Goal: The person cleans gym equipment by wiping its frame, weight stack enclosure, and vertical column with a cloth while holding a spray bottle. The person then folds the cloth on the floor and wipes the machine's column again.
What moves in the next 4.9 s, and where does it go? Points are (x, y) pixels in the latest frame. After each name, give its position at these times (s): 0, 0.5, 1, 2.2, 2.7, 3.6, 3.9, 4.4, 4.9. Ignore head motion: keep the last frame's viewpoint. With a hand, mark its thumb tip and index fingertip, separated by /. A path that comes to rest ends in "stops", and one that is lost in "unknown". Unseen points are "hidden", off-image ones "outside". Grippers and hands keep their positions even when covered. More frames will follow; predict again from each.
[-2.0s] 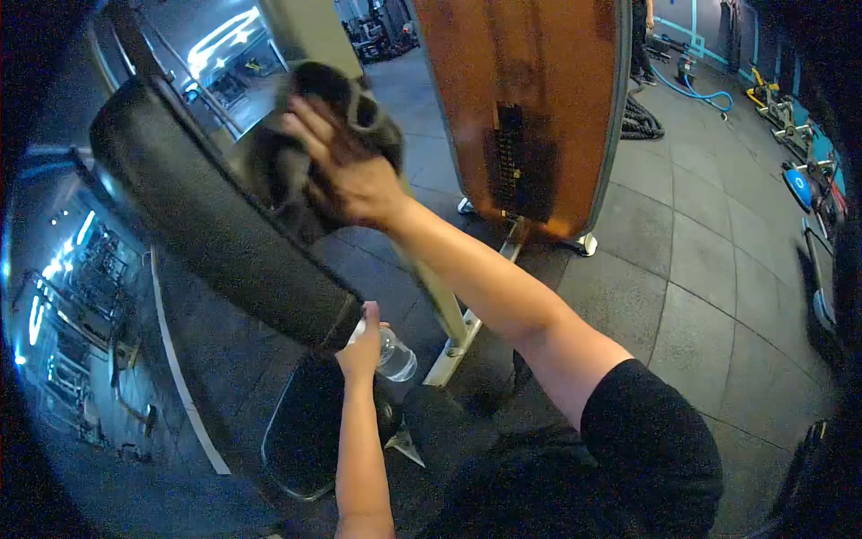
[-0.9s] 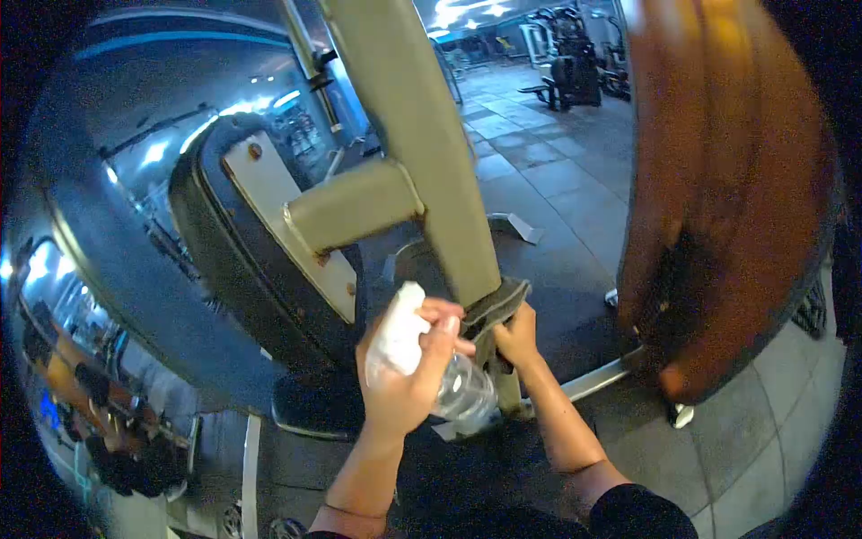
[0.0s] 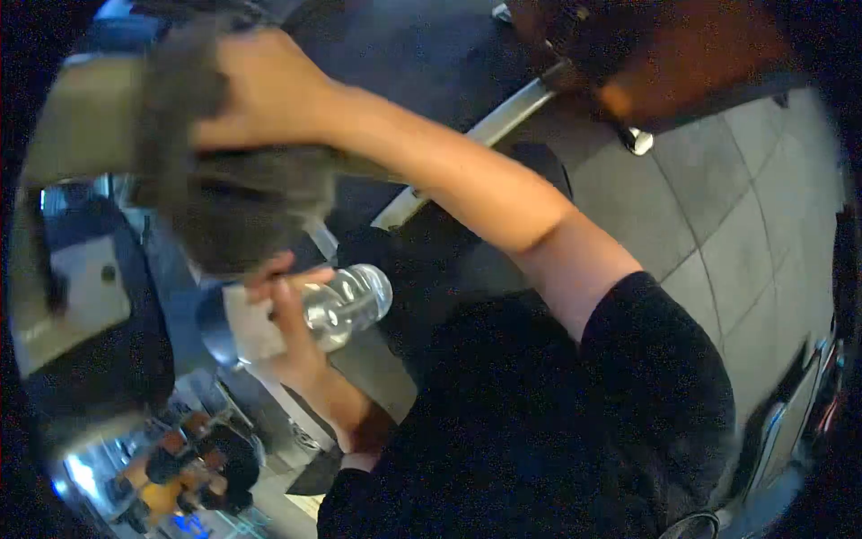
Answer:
dark grey cloth: (222, 168) (516, 113) (584, 137) (465, 149) (462, 152) (512, 107) (455, 148) (452, 150) (462, 145)
clear spray bottle with white trigger: (317, 313) (440, 208) (483, 192) (449, 211) (436, 212) stops
left hand: (289, 285)/(278, 271) (450, 185)/(444, 185) (489, 160)/(479, 162) (469, 204)/(465, 196) (456, 206)/(450, 200) stops
right hand: (189, 152)/(201, 93) (553, 78)/(541, 67) (602, 120)/(595, 112) (461, 158)/(458, 144) (452, 170)/(450, 155) (511, 105)/(513, 87) (465, 167)/(460, 140) (451, 171)/(451, 149) (463, 168)/(460, 151)

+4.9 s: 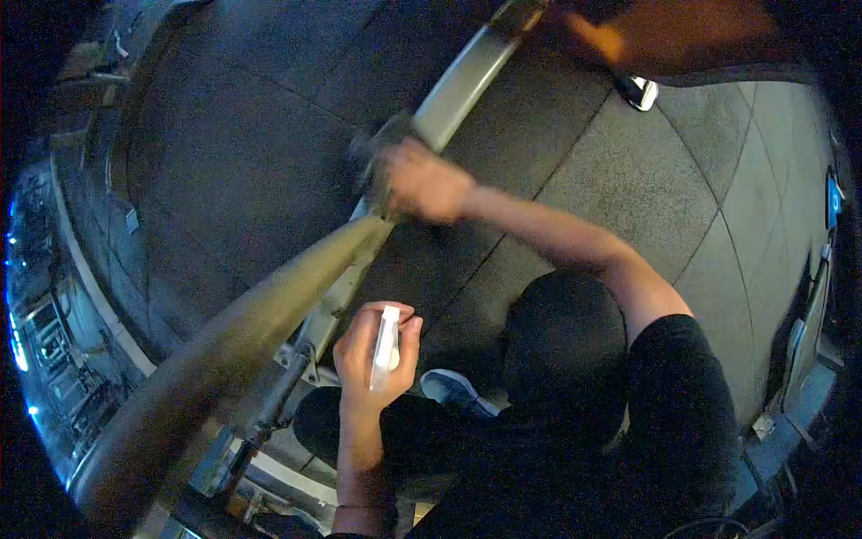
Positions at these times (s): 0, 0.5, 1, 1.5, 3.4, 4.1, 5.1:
dark grey cloth: (388, 164) (421, 98) (450, 94) (720, 204) hidden hidden hidden
clear spray bottle with white trigger: (387, 348) (391, 344) (417, 287) hidden (406, 335) (432, 268) (485, 253)
left hand: (416, 319)/(403, 313) (421, 315)/(409, 311) (438, 242)/(429, 240) unknown
right hand: (400, 200)/(388, 173) (422, 132)/(424, 117) (458, 94)/(457, 65) (758, 209)/(736, 190) unknown

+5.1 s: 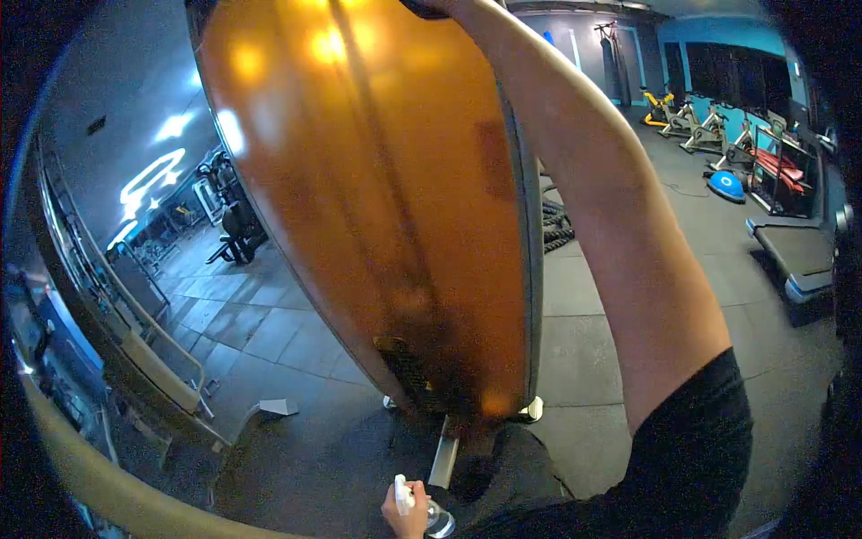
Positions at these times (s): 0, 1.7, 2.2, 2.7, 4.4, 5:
dark grey cloth: (423, 8) (331, 20) (435, 339) outside hidden (487, 425)
clear spray bottle with white trigger: (420, 508) (405, 520) (398, 506) hidden hidden (445, 493)
left hand: (415, 485)/(410, 486) (406, 498)/(402, 502) (409, 499)/(403, 495) (413, 468)/(402, 458) unknown
right hand: outside (243, 36)/(239, 8) (441, 333)/(413, 334) outside unknown

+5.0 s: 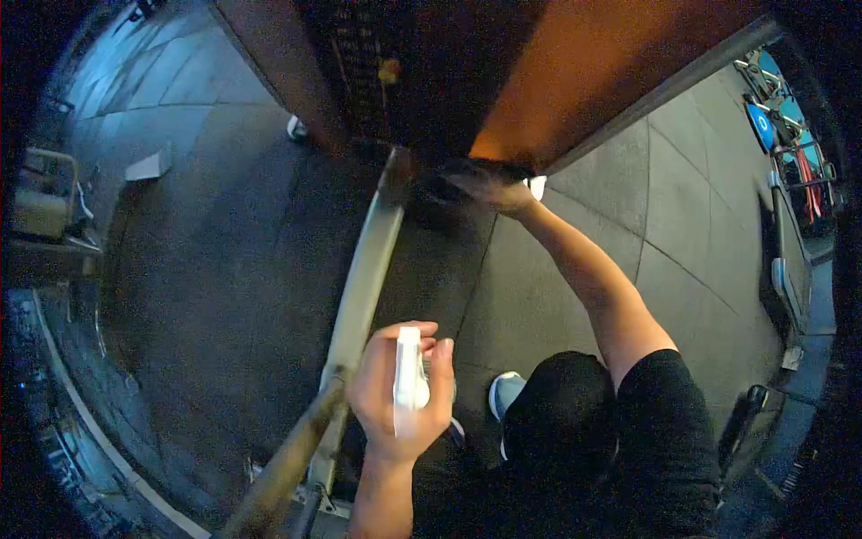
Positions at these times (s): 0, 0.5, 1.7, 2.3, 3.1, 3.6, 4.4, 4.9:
dark grey cloth: (465, 186) hidden (504, 171) (503, 165) (500, 153) (544, 153) (605, 157) (646, 106)
clear spray bottle with white trigger: (411, 377) (405, 351) (404, 407) (392, 297) (382, 312) (421, 385) (479, 420) (783, 290)
left hand: (432, 338)/(425, 332) (430, 317)/(419, 316) (415, 370)/(402, 367) (400, 255)/(390, 251) (383, 267)/(375, 262) (419, 344)/(410, 327) (518, 363)/(517, 339) (791, 217)/(784, 194)
right hand: (469, 191)/(447, 173) outside (525, 197)/(515, 181) unknown

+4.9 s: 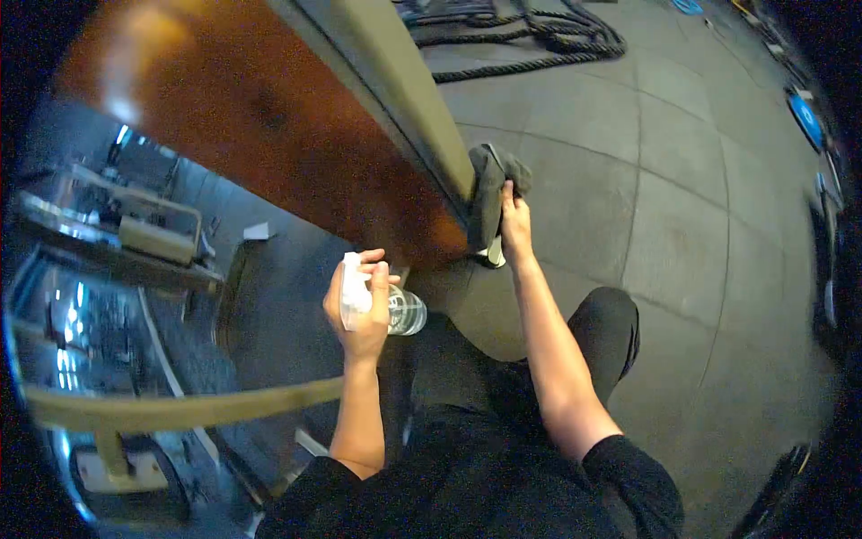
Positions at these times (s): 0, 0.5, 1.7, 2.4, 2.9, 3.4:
dark grey cloth: (492, 189) (591, 147) (718, 189) (637, 150) (424, 0) (425, 223)
clear spray bottle with white trigger: (384, 300) (454, 270) (444, 187) (516, 194) (578, 250) (622, 354)
left hand: (381, 267)/(378, 258) (435, 217)/(420, 211) (430, 162)/(428, 164) (476, 158)/(471, 169) (561, 228)/(558, 235) (597, 353)/(589, 358)
right hand: (508, 183)/(491, 199) (620, 123)/(584, 123) (701, 192)/(709, 153) (638, 163)/(618, 146) (424, 16)/(409, 3) (449, 222)/(432, 227)

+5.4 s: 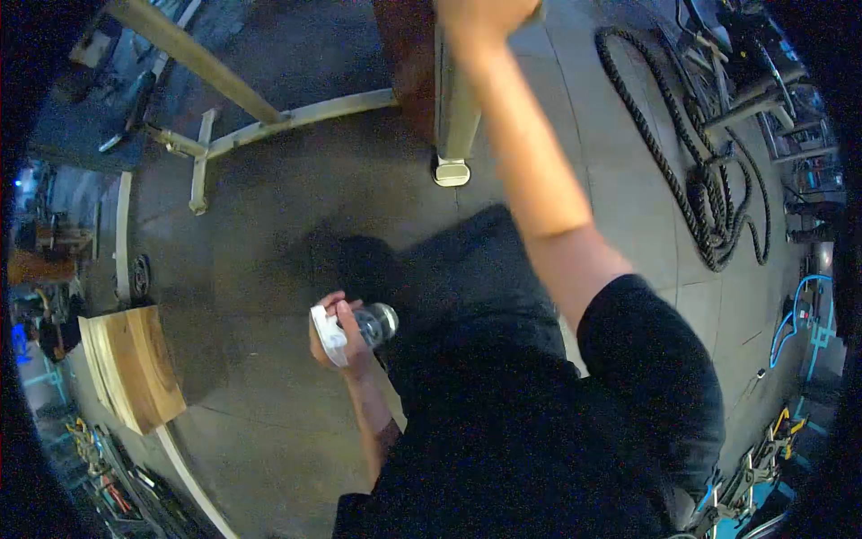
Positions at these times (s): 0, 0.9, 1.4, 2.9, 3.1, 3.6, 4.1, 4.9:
dark grey cloth: (528, 11) (523, 52) (521, 70) (478, 115) (469, 142) outside (467, 91) (431, 207)
clear spray bottle with white trigger: (357, 327) (355, 333) (372, 340) (373, 346) (372, 349) (372, 334) (387, 355) (415, 391)
left hand: (344, 307)/(340, 301) (342, 309)/(339, 305) (356, 324)/(349, 317) (356, 326)/(349, 318) (359, 333)/(348, 326) (358, 307)/(353, 300) unknown
right hand: outside outside (438, 43)/(489, 24) (442, 112)/(480, 93) (435, 140)/(465, 125) outside unknown

